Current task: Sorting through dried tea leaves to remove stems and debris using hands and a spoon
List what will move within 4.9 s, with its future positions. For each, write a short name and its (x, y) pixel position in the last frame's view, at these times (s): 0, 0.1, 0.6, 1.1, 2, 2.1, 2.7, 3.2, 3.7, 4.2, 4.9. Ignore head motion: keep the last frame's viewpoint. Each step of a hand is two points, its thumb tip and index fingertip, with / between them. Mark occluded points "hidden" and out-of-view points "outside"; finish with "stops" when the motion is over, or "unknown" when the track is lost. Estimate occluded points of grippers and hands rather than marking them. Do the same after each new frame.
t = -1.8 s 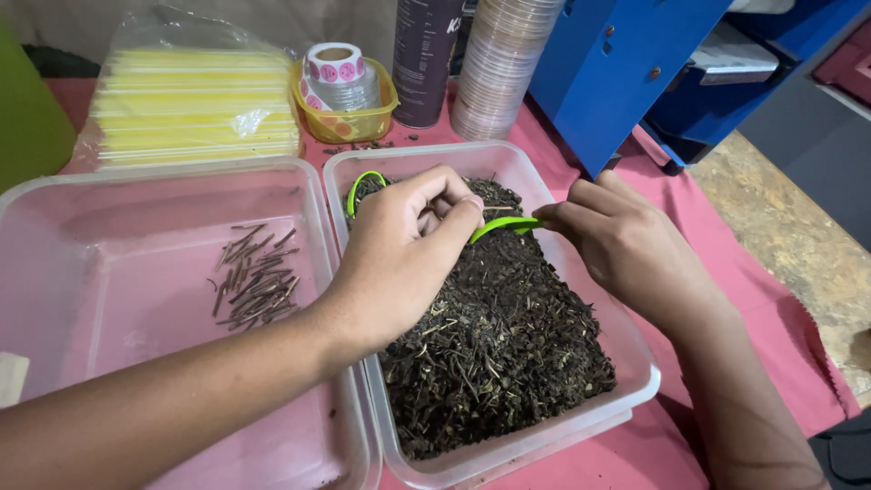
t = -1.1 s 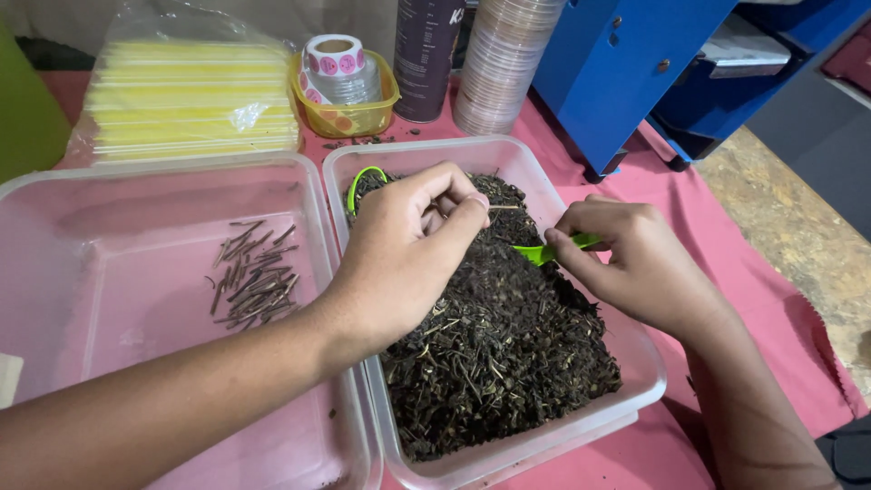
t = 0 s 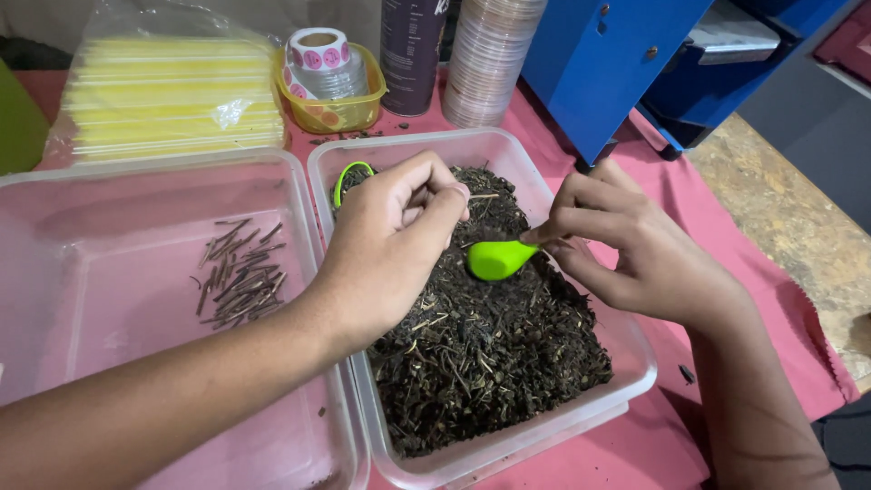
green plastic spoon: (512, 255) (515, 247) (523, 169) (501, 197) (499, 244) (506, 303) (501, 293) (521, 231) (488, 361) (511, 251) (518, 166)
thin light-brown tea stem: (482, 196) (481, 197) (478, 195) (458, 168) (433, 156) (427, 152) (434, 154) (434, 156) (438, 159) stops
left hand: (457, 197)/(456, 223) (458, 197)/(454, 225) (456, 196)/(450, 224) (432, 176)/(436, 202) (419, 161)/(421, 187) (411, 161)/(414, 182) (414, 165)/(416, 190) (415, 167)/(414, 193) stops
right hand: (549, 250)/(531, 246) (545, 236)/(525, 231) (550, 185)/(548, 156) (533, 213)/(538, 226) (551, 235)/(541, 204) (560, 279)/(545, 254) (583, 239)/(514, 260) (568, 219)/(552, 202) (539, 309)/(493, 323) (561, 215)/(525, 231) (569, 173)/(557, 159)

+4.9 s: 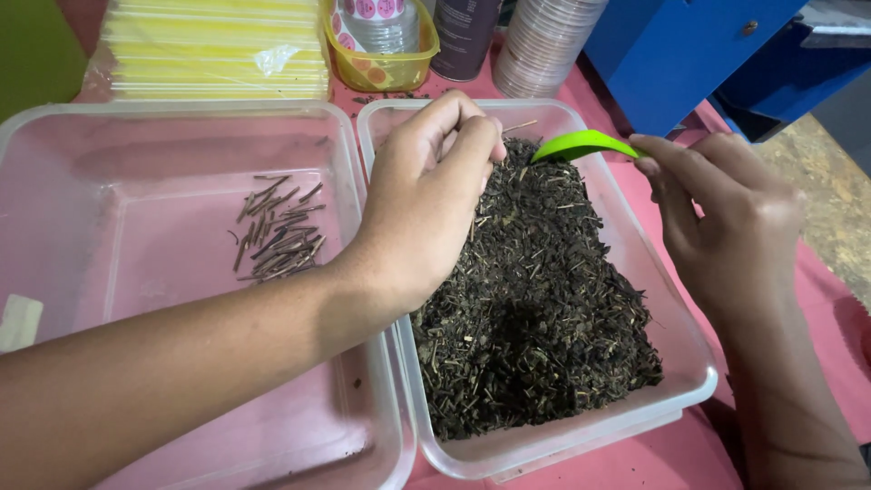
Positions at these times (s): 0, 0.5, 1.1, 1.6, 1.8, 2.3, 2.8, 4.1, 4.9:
green plastic spoon: (588, 142) (589, 216) (589, 245) (527, 254) (537, 323) (568, 292) (576, 203) (584, 215) (538, 210)
right hand: (648, 154)/(635, 137) (612, 213)/(622, 228) (588, 224)/(589, 255) (607, 256)/(572, 219) (604, 307)/(562, 279) (646, 249)/(601, 265) (631, 193)/(610, 191) (587, 203)/(591, 223) (615, 208)/(584, 190)

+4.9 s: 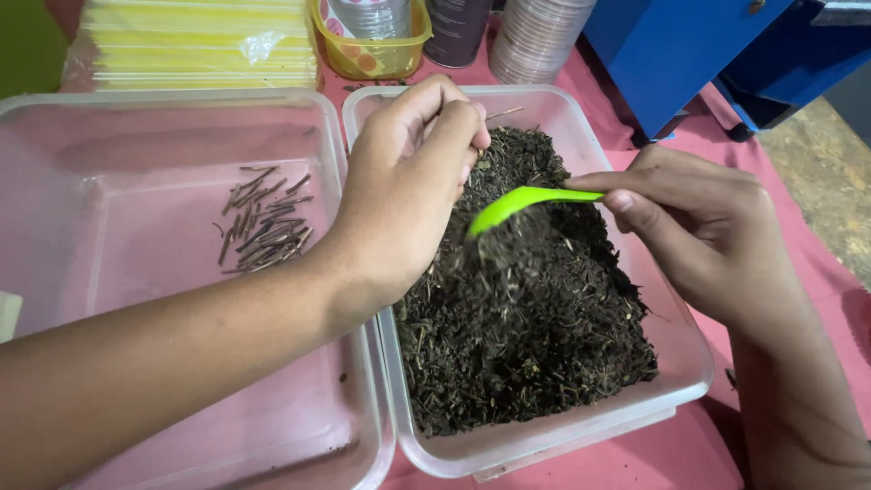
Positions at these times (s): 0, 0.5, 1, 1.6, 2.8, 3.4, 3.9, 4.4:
green plastic spoon: (528, 197) (563, 237) (579, 148) (555, 202) (584, 228) stops
thin light-brown tea stem: (502, 113) (510, 117) (521, 122) (525, 129) (577, 196) hidden hidden hidden
left hand: (473, 116)/(473, 151) (483, 119)/(481, 156) (497, 122)/(490, 157) (497, 128)/(491, 163) (564, 209)/(535, 232) (276, 285)/(241, 291) (170, 282)/(184, 307) (383, 200)/(397, 179)
right hand: (608, 194)/(577, 176) (617, 210)/(592, 203) (614, 158)/(604, 135) (594, 206)/(582, 204) (573, 218)/(576, 213) (305, 307)/(328, 277) (280, 255)/(285, 246) (601, 181)/(619, 164)

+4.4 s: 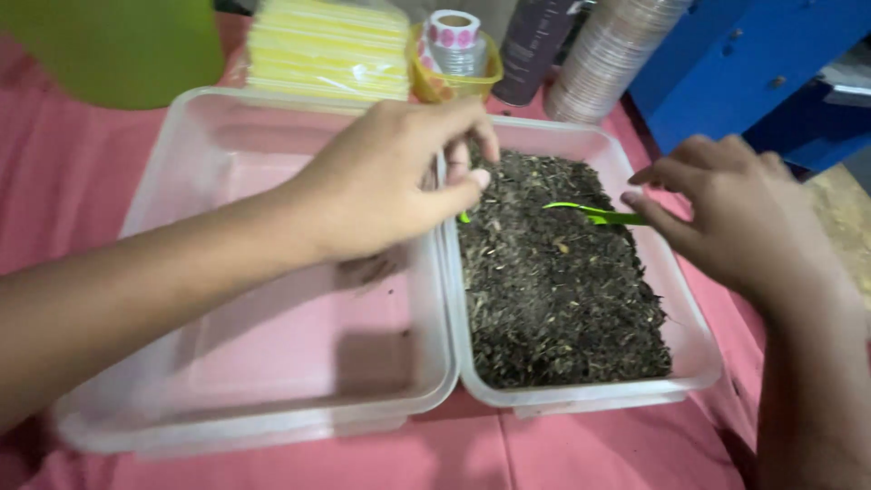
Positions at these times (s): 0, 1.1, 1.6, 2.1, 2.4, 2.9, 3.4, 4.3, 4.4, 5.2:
green plastic spoon: (599, 214) (683, 231) (662, 303) (651, 314) (617, 294) (614, 239) (611, 298) (594, 249) (600, 238) (623, 312)
left hand: (476, 182)/(489, 168) (561, 149)/(567, 170) (559, 156)/(563, 176) (558, 159)/(564, 179) (555, 157)/(563, 177) (562, 163)/(569, 181) (566, 165)/(571, 193) (564, 148)/(568, 181) (564, 148)/(568, 182) (573, 175)/(563, 189)
right hand: (632, 202)/(648, 193) (725, 199)/(686, 224) (676, 278)/(673, 299) (656, 321)/(629, 309) (631, 297)/(610, 286) (640, 225)/(650, 261) (630, 288)/(655, 310) (621, 243)/(645, 262) (636, 218)/(656, 256) (640, 298)/(640, 306)

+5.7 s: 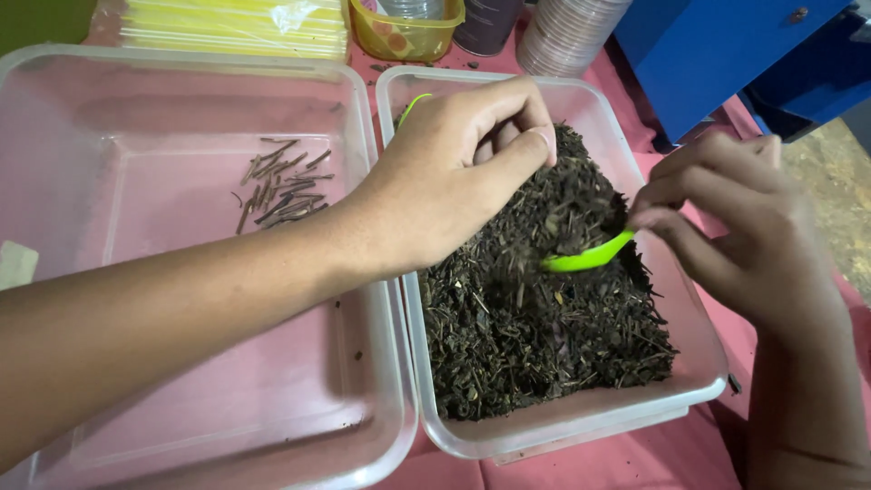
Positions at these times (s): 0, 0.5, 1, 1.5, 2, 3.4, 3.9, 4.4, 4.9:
green plastic spoon: (600, 253) (700, 329) (661, 254) (652, 247) (613, 219) (704, 125) (732, 99) (726, 102) (716, 102)
left hand: (539, 144)/(531, 171) (544, 138)/(550, 173) (545, 137)/(549, 169) (568, 207)/(572, 203) (559, 209)/(563, 212) (570, 270)/(548, 248) (615, 242)/(610, 228) (601, 214)/(620, 208) (629, 200)/(632, 169)
right hand: (625, 219)/(639, 227) (689, 258)/(724, 292) (667, 216)/(668, 217) (701, 189)/(685, 203) (659, 170)/(676, 186) (755, 126)/(746, 159) (783, 113)/(758, 136) (769, 113)/(750, 146) (764, 113)/(746, 147)

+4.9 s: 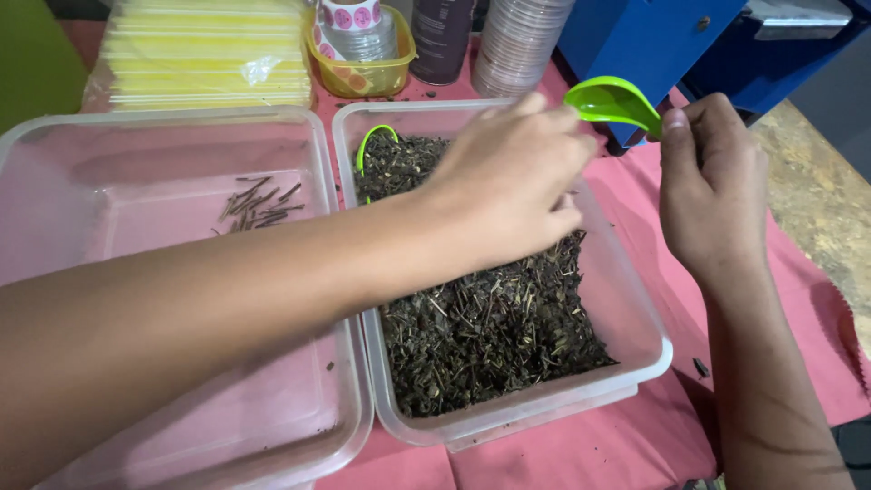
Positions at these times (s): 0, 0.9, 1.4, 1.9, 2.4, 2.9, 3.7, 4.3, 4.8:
green plastic spoon: (631, 108) (520, 172) stops
short brown tea stem: hidden hidden (507, 232) (510, 228) (502, 244) (514, 234) (504, 239) (535, 171) (442, 185)
left hand: (565, 200)/(566, 173) (486, 201)/(491, 195) (496, 229)/(499, 226) (500, 228)/(496, 224) (477, 254)/(468, 239) (501, 235)/(498, 226) (489, 243)/(492, 227) (436, 308)/(461, 215) (352, 325)/(366, 197)
right hand: (678, 113)/(669, 144) (568, 189)/(571, 146) (514, 256)/(510, 235) (520, 241)/(517, 237) (522, 254)/(519, 247) (529, 246)/(526, 239) (525, 250)/(524, 240) (552, 171)/(547, 176) (458, 192)/(455, 191)

